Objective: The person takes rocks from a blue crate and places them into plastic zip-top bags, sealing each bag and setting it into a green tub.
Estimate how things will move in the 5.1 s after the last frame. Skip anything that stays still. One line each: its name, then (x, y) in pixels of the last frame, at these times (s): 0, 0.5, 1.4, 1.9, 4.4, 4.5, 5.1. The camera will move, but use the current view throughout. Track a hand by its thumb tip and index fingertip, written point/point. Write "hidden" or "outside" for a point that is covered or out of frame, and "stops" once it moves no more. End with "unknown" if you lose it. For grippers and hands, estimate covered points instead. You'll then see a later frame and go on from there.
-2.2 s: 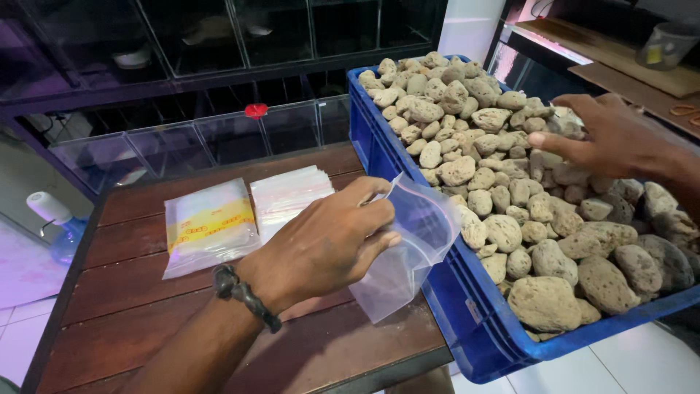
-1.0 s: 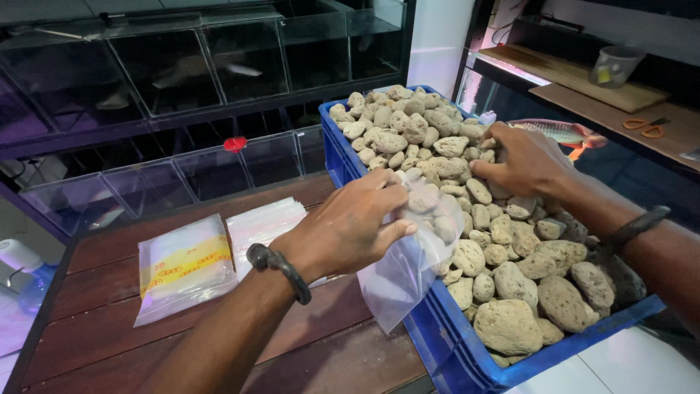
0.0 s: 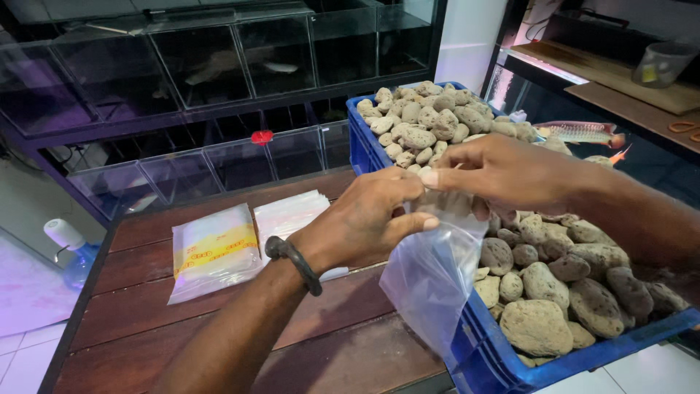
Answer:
clear zip-top bag: (435, 268) (425, 270) (420, 263) (419, 270) (395, 291) (395, 291) (385, 303)
small beige pumice rock: (475, 202) (408, 305) (397, 303) (395, 310) (372, 331) (372, 333) (366, 334)
beige pumice rock: hidden hidden (556, 146) (561, 124) (391, 294) (390, 294) (382, 299)
flat beige pumice rock: hidden hidden hidden hidden (616, 169) (522, 194) (403, 244)
left hand: (436, 224)/(410, 220) (422, 227)/(409, 221) (421, 232)/(403, 233) (419, 237)/(401, 236) (400, 266)/(383, 259) (400, 267)/(381, 260) (394, 269)/(371, 260)
right hand: (428, 179)/(439, 203) (401, 178)/(412, 204) (543, 152)/(571, 171) (546, 140)/(567, 137) (603, 190)/(610, 150) (521, 214)/(516, 177) (382, 213)/(412, 241)

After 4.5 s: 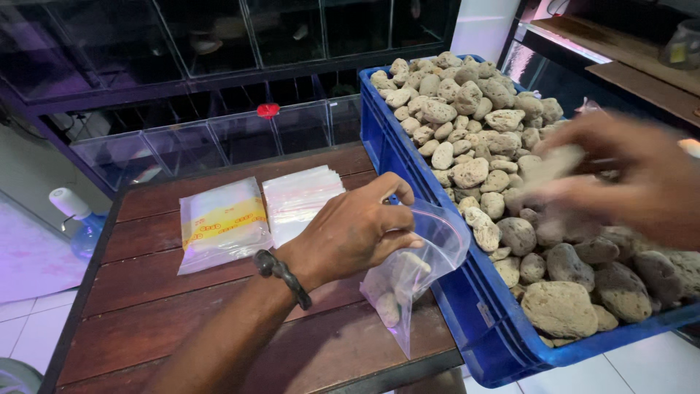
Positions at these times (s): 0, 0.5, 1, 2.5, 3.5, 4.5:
clear zip-top bag: (413, 268) (403, 280) (402, 278) (313, 245) (321, 256) (319, 254)
flat beige pumice rock: (549, 173) (424, 221) (414, 260) hidden hidden hidden
left hand: (419, 244)/(399, 237) (413, 246)/(389, 237) (400, 246)/(381, 245) (319, 312)/(314, 241) (327, 283)/(314, 250) (323, 282)/(309, 251)
right hand: (547, 194)/(544, 155) (403, 189)/(433, 219) (413, 235)/(442, 252) (337, 231)/(344, 224) (328, 244)/(330, 237) (335, 230)/(337, 231)

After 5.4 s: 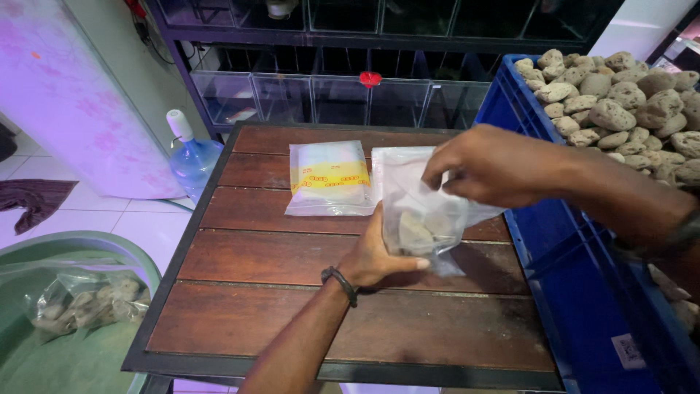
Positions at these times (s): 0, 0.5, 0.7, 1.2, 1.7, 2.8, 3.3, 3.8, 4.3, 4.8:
clear zip-top bag: (428, 217) (420, 215) (415, 217) (409, 214) (413, 224) (423, 241) (419, 240) stops
left hand: (434, 267)/(412, 203) (411, 256)/(407, 220) (410, 250)/(402, 210) (405, 249)/(401, 223) (416, 252)/(413, 204) (398, 227)/(396, 199) (408, 208)/(403, 211) (407, 188)/(400, 194) (421, 192)/(414, 194) (424, 191)/(416, 191)
right hand: (442, 187)/(433, 195) (453, 176)/(435, 197) (439, 169)/(428, 180) (451, 203)/(463, 199) (457, 203)/(470, 199) (438, 222)/(442, 209) (447, 206)/(448, 211) (441, 194)/(444, 195) (429, 195)/(429, 180) (426, 197)/(421, 188)

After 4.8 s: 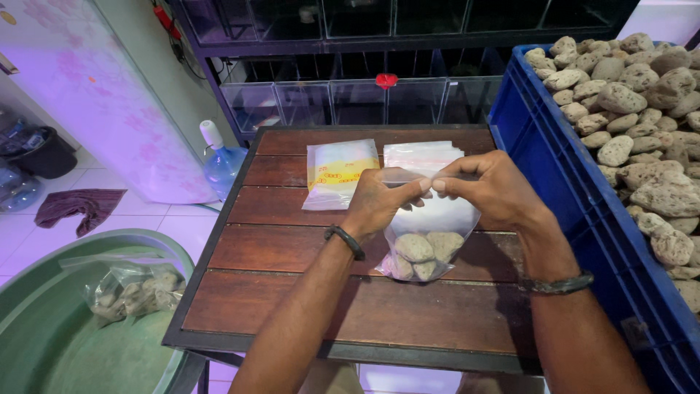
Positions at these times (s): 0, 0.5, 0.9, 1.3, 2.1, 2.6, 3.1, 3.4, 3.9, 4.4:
clear zip-top bag: (428, 224) (428, 222) (428, 224) (429, 222) (268, 229) (84, 271) (174, 313) (199, 314) (193, 315) (193, 342)
left hand: (431, 182)/(425, 183) (360, 169)/(363, 168) (431, 187)/(427, 186) (420, 185)/(421, 188) (230, 286)/(213, 261) (45, 330)/(96, 300) (166, 323)/(177, 331) (189, 319)/(196, 335) (184, 321)/(186, 335) (190, 330)/(194, 327)
right hand: (434, 188)/(430, 180) (439, 185)/(437, 178) (440, 187)/(436, 180) (504, 177)/(505, 173) (260, 181)/(269, 177) (53, 233)/(67, 243) (175, 290)/(183, 292) (194, 304)/(199, 298) (176, 308)/(179, 302) (242, 238)/(248, 221)

